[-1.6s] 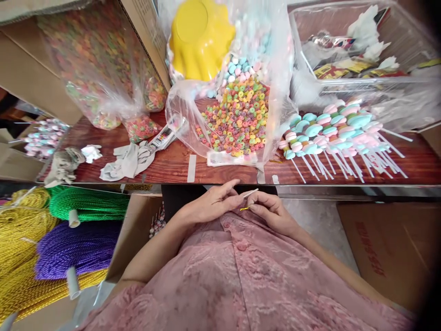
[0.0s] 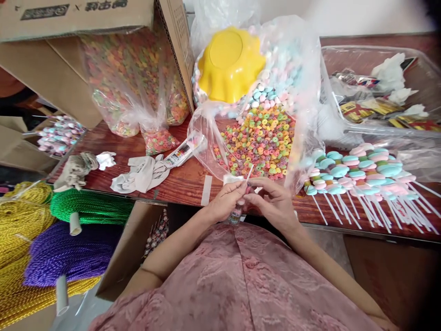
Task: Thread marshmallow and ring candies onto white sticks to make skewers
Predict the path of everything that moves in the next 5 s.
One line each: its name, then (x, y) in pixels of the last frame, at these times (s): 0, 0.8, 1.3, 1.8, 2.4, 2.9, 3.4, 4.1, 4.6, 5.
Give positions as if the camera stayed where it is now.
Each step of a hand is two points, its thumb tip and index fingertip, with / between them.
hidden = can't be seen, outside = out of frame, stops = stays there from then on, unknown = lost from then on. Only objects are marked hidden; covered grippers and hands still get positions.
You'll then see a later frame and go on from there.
wrapped candy skewer: (237, 210) (232, 219) hidden hidden (225, 213) (228, 211) (227, 209) (229, 215) stops
left hand: (250, 182)/(248, 194) (251, 203)/(241, 213) (247, 183)/(241, 192) (245, 197)/(243, 203) (239, 195)/(236, 200) (241, 192)/(241, 198) (237, 189)/(237, 194) (245, 193)/(247, 200) (242, 195)/(246, 199) (242, 203)/(245, 207)
right hand: (248, 192)/(249, 183) (253, 203)/(242, 202) (251, 179)/(250, 183) (254, 189)/(254, 195) (255, 195)/(256, 196) (253, 196)/(248, 196) (249, 201)/(249, 201) (245, 197)/(235, 196) (250, 203)/(234, 196) (249, 201)/(234, 197)

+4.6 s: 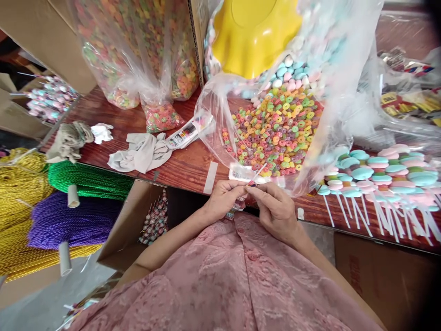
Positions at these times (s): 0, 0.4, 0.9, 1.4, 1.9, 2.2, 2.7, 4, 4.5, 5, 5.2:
wrapped candy skewer: (234, 208) (235, 210) (241, 205) (241, 214) (240, 218) (242, 207) (245, 187) (233, 227) (229, 230) (247, 160) (254, 132)
gold twist tie: hidden hidden hidden (263, 202) (270, 212) hidden hidden hidden hidden hidden hidden
left hand: (251, 189)/(254, 192) (250, 196)/(252, 201) (255, 193)/(250, 202) (262, 198)/(254, 205) (270, 206)/(259, 212) (262, 214)/(260, 219) (260, 181)/(249, 191) (258, 240)/(259, 235) (253, 248)/(256, 241) (270, 217)/(267, 224) (273, 179)/(269, 179)
right hand: (259, 198)/(242, 189) (258, 195)/(241, 189) (262, 196)/(263, 175) (271, 199)/(262, 199) (268, 200)/(265, 204) (270, 202)/(266, 206) (274, 181)/(274, 179) (266, 226)/(249, 224) (260, 232)/(257, 233) unknown

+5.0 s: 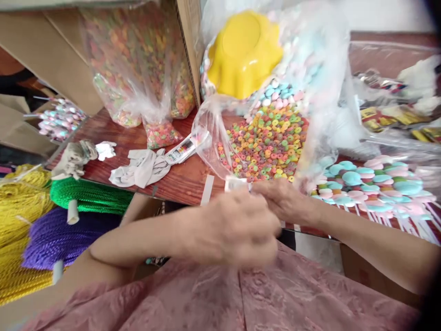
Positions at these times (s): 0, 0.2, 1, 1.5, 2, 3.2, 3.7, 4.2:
wrapped candy skewer: (240, 175) (245, 150) (261, 168) (157, 231) hidden hidden hidden hidden
marshmallow and ring candy skewer: hidden hidden hidden hidden hidden hidden (302, 221) (311, 219)
left hand: (261, 230)/(258, 238) (264, 192)/(261, 192) (239, 196)/(241, 203) (157, 226)/(155, 228) (250, 193)/(251, 193) (250, 193)/(250, 198) (242, 200)/(244, 201) (245, 199)/(246, 198)

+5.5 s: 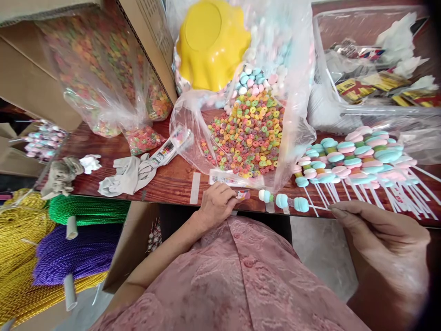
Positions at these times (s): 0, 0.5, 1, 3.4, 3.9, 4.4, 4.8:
marshmallow and ring candy skewer: hidden hidden (276, 209) hidden (253, 191) (243, 197) (244, 195)
clear printed candy wrapper: (240, 195) (237, 197) (236, 188) (229, 181) (239, 190) (240, 199) (242, 198)
left hand: (237, 198)/(235, 199) (231, 197)/(227, 201) (228, 191)/(223, 196) (228, 186)/(215, 189) (241, 198)/(244, 187) (257, 213)/(257, 195) (264, 207)/(259, 200)

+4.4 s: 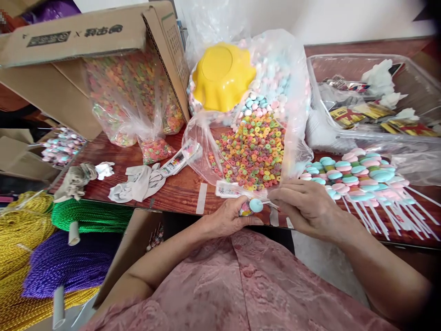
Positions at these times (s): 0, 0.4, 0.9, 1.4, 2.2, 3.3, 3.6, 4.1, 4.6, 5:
marshmallow and ring candy skewer: (251, 207) (251, 205) (247, 198) (244, 201) (243, 197) (235, 183) (244, 201) (235, 204) (238, 224) (234, 225)
clear printed candy wrapper: (247, 210) (250, 208) (250, 197) (245, 201) (244, 197) (235, 183) (244, 204) (235, 208) hidden hidden
left hand: (263, 224)/(263, 207) (271, 217)/(265, 211) (257, 211)/(251, 200) (259, 210)/(250, 204) (246, 200)/(241, 197) (237, 174)/(235, 181) (241, 183)/(246, 184) (243, 182)/(244, 193) (249, 224)/(239, 232) (245, 219)/(238, 230)
right hand: (278, 200)/(273, 206) (260, 198)/(258, 202) (271, 186)/(266, 187) (262, 195)/(253, 193) (264, 191)/(256, 190) (253, 177)/(257, 172) (246, 184)/(244, 189) (257, 181)/(249, 173) (250, 219)/(250, 225) (250, 218)/(245, 217)

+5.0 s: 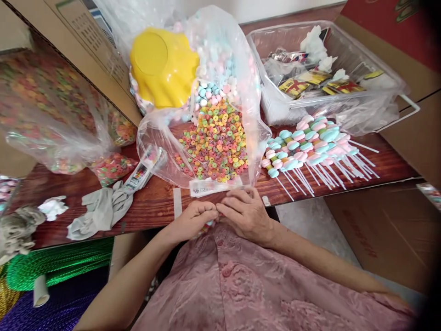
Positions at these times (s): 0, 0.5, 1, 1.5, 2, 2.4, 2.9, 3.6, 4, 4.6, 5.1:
marshmallow and ring candy skewer: (211, 223) (222, 209) (207, 210) (198, 208) (197, 206) (209, 201) (209, 196) (208, 193) (206, 195) (198, 239) (193, 240)
clear printed candy wrapper: hidden hidden (206, 213) (198, 213) (196, 210) hidden hidden hidden hidden (194, 241) (190, 240)
gold twist tie: hidden hidden (273, 174) (220, 185) (225, 189) (215, 191) (213, 190) (209, 188) (205, 189) (220, 217) hidden
left hand: (220, 214)/(216, 227) (224, 210)/(224, 221) (216, 198)/(218, 202) (198, 187)/(207, 187) (199, 187)/(204, 188) (214, 191)/(220, 189) (213, 196)/(219, 191) (211, 192)/(216, 200) (210, 192)/(212, 203) (221, 227)/(219, 232) (208, 247)/(214, 225)
right hand: (224, 212)/(221, 211) (262, 189)/(257, 193) (275, 180)/(272, 185) (227, 189)/(226, 195) (235, 194)/(233, 189) (225, 194)/(216, 197) (220, 193)/(215, 196) (218, 194)/(216, 199) (216, 196)/(214, 200) (234, 221)/(222, 230) (219, 236)/(219, 238)

